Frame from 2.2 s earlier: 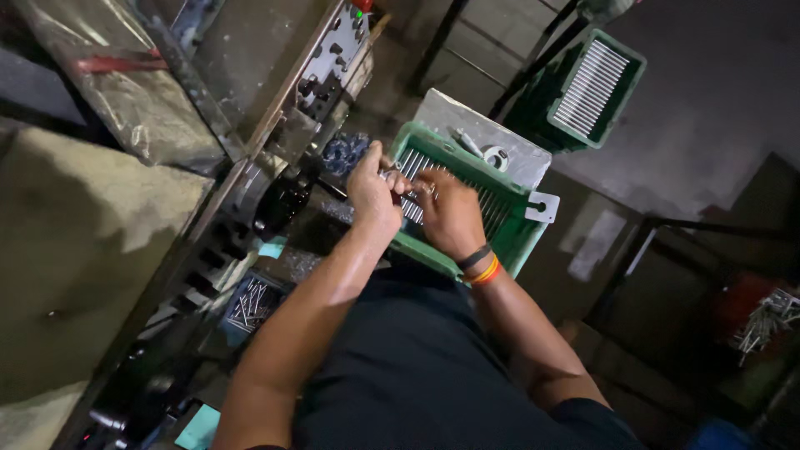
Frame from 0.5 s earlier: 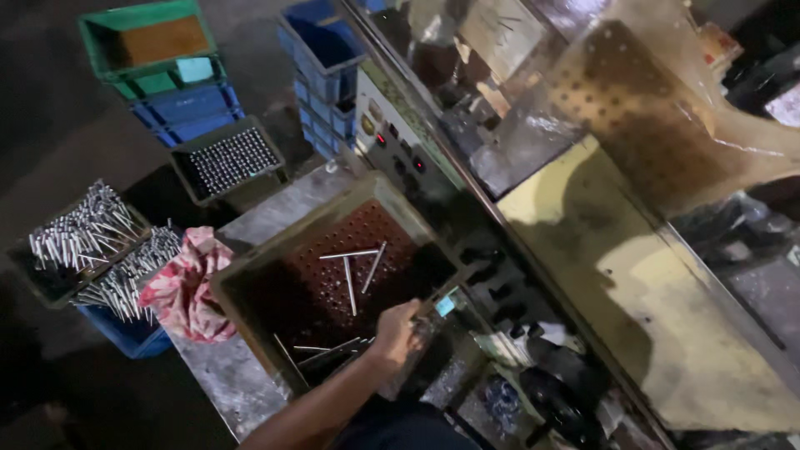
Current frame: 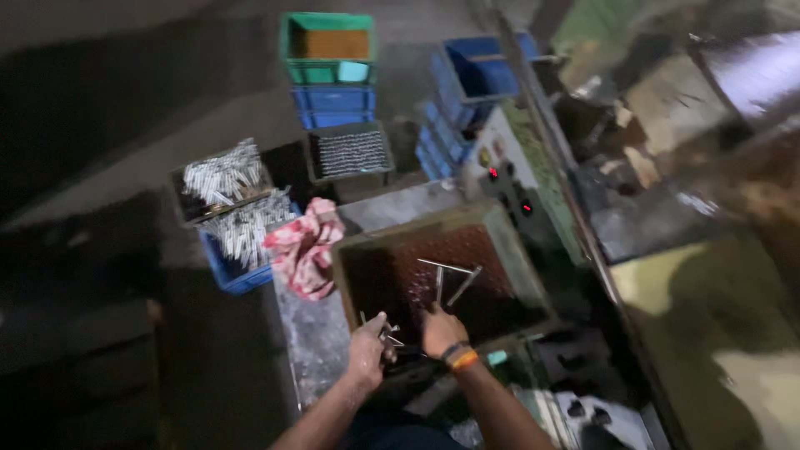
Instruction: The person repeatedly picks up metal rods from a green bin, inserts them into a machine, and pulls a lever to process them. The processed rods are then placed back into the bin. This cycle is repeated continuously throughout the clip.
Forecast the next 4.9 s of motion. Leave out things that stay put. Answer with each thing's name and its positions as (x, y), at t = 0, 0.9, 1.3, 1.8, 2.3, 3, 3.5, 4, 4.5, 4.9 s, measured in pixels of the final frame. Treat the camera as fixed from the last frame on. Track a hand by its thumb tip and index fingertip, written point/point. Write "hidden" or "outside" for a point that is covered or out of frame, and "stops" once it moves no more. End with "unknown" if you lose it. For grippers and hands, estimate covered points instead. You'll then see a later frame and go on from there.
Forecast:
shiny steel rod: hidden (432, 321) (481, 384) hidden hidden outside outside outside outside outside
small metal drive clamp: (389, 334) (412, 310) (474, 368) (526, 437) outside hidden hidden (799, 283) outside outside
left hand: (380, 315)/(386, 331) (413, 313)/(418, 308) (479, 359)/(486, 371) (540, 417)/(529, 437) outside outside outside outside outside outside
right hand: (428, 329)/(425, 318) (455, 340)/(450, 340) (501, 428)/(495, 411) outside outside outside outside outside outside outside

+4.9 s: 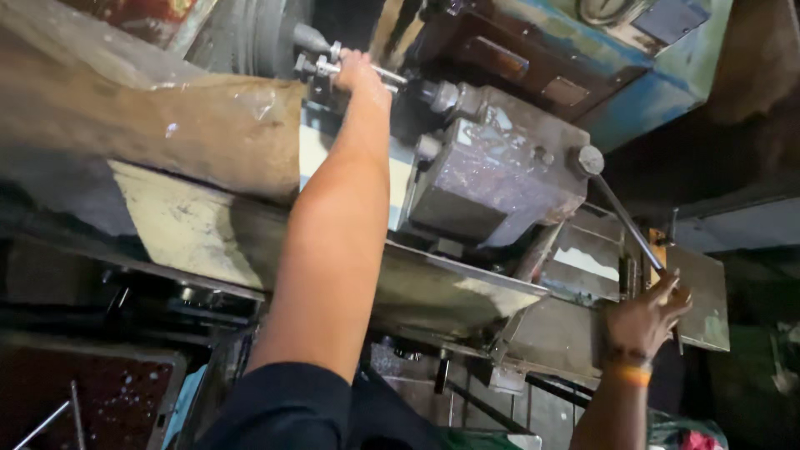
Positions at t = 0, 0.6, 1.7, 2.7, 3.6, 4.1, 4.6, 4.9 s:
shiny steel rod: hidden (479, 123) outside outside outside outside outside outside
shiny steel rod: (375, 69) (392, 86) hidden hidden hidden hidden hidden hidden
small metal drive clamp: (336, 53) (362, 71) hidden hidden hidden hidden hidden hidden
small metal hex key: (597, 352) (498, 412) hidden hidden hidden hidden hidden outside
left hand: (350, 48)/(351, 53) (491, 31)/(488, 45) outside outside outside outside outside outside
right hand: (627, 299)/(652, 288) (471, 411)/(479, 393) outside outside outside outside outside outside

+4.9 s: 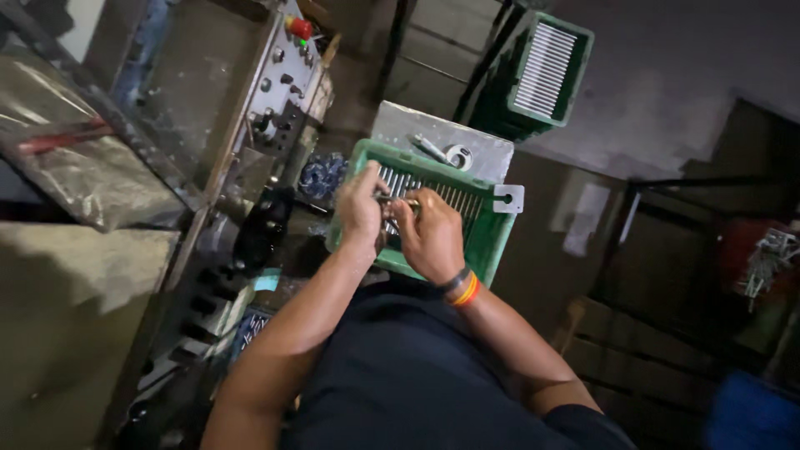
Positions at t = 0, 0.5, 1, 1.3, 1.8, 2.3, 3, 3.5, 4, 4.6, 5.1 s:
shiny steel rod: (400, 202) (380, 234) hidden hidden hidden hidden hidden hidden hidden hidden hidden
small metal drive clamp: (381, 199) (359, 224) (220, 375) (255, 436) (256, 445) outside outside (244, 405) (237, 361) hidden hidden
small metal hex key: (412, 202) hidden hidden hidden hidden hidden hidden (255, 389) (231, 358) (276, 275) hidden
left hand: (372, 166)/(382, 189) (326, 202)/(351, 219) (191, 384)/(209, 395) outside outside outside outside (220, 425)/(239, 413) (209, 362)/(237, 379) (261, 315)/(252, 325) outside
right hand: (401, 206)/(406, 208) (400, 243)/(397, 241) (449, 193)/(453, 193) (443, 193)/(447, 186) (303, 242)/(307, 229) outside outside (251, 401)/(255, 392) (228, 352)/(232, 351) (254, 251)/(273, 258) (174, 158)/(200, 178)

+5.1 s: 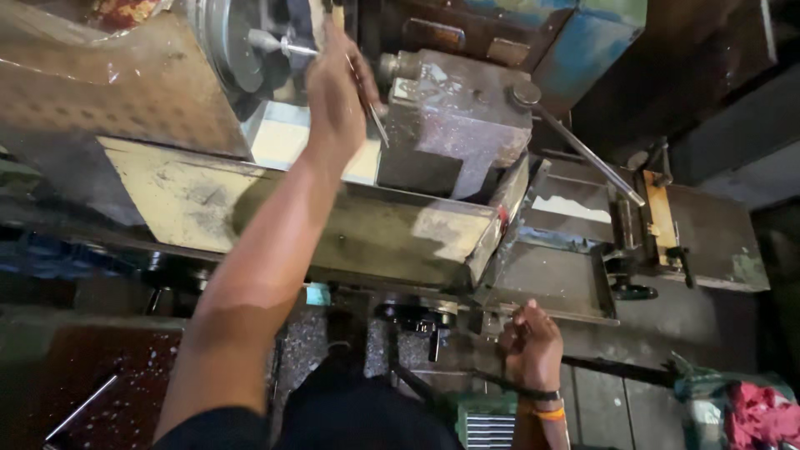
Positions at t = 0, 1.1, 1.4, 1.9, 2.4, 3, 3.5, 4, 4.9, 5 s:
shiny steel rod: (372, 115) (356, 74) (350, 74) (342, 65) (338, 59) (335, 60) (323, 58) stops
small metal drive clamp: (286, 46) hidden hidden hidden hidden hidden hidden hidden (545, 406) (543, 419)
small metal drive clamp: hidden (310, 57) (311, 63) (308, 55) (304, 51) (302, 53) (278, 54) (288, 44) stops
left hand: (334, 34)/(355, 65) (332, 52)/(338, 62) (325, 63)/(327, 63) (321, 61)/(326, 56) (317, 57)/(323, 52) (317, 57)/(323, 54) (308, 22)/(315, 27) unknown
right hand: (532, 301)/(522, 319) (616, 191)/(630, 191) (617, 194)/(634, 192) (619, 198)/(630, 191) (606, 202)/(636, 183) (613, 206)/(666, 188) (576, 318)/(592, 292) (484, 361)/(498, 352) outside outside

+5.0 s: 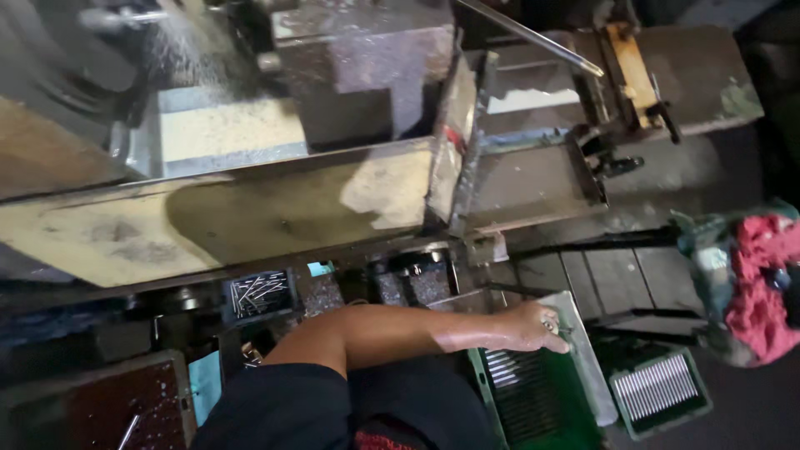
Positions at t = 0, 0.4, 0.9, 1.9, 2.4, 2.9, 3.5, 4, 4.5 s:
slotted metal snap gauge: hidden hidden (569, 382) (594, 423) (595, 430) outside outside stops
shiny steel rod: hidden (543, 386) (546, 399) (546, 395) (546, 382) (535, 397) (559, 408) (554, 368) (509, 385)
small metal drive clamp: (549, 323) (550, 340) (551, 339) (551, 335) (540, 332) (542, 340) (564, 389) (547, 339) (486, 319)
left hand: (568, 348)/(557, 334) (573, 352)/(561, 359) (578, 342)/(547, 361) (578, 336)/(550, 355) (563, 337)/(537, 355) (563, 348)/(543, 363) (590, 396)/(562, 391) (571, 341)/(549, 353) (493, 287)/(490, 313)
right hand: (589, 406)/(590, 413) (600, 443)/outside (557, 388)/(565, 382) (576, 421)/(583, 415) (585, 440)/(586, 427) outside (562, 401)/(550, 398) (564, 377)/(550, 391) (521, 399)/(522, 391)

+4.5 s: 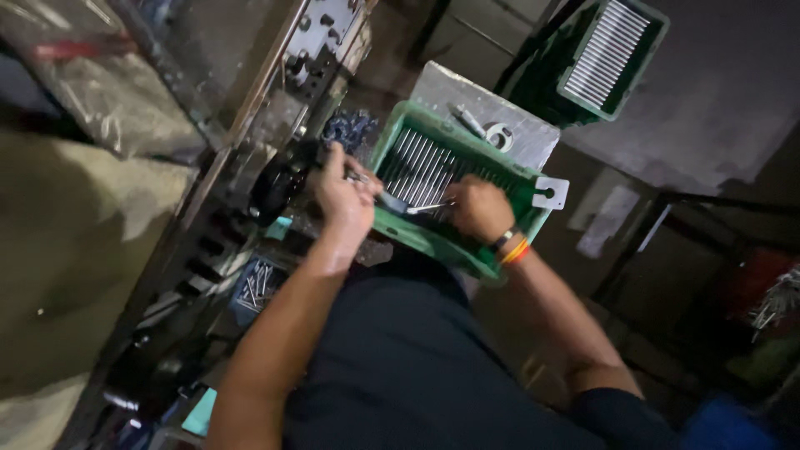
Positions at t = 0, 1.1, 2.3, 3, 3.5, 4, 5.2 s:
shiny steel rod: hidden outside (208, 438) (229, 386) (235, 315) hidden hidden
small metal drive clamp: (352, 179) (237, 368) outside (214, 401) (230, 316) hidden hidden
small metal hex key: hidden hidden hidden hidden (211, 323) (308, 221) hidden
left hand: (331, 145)/(351, 170) (215, 373)/(235, 371) outside/(236, 446) (197, 410)/(213, 394) (204, 317)/(231, 315) (296, 262)/(295, 265) outside
right hand: (449, 209)/(448, 200) (369, 171)/(375, 156) outside (240, 363)/(240, 369) (207, 312)/(222, 320) (309, 210)/(315, 219) outside

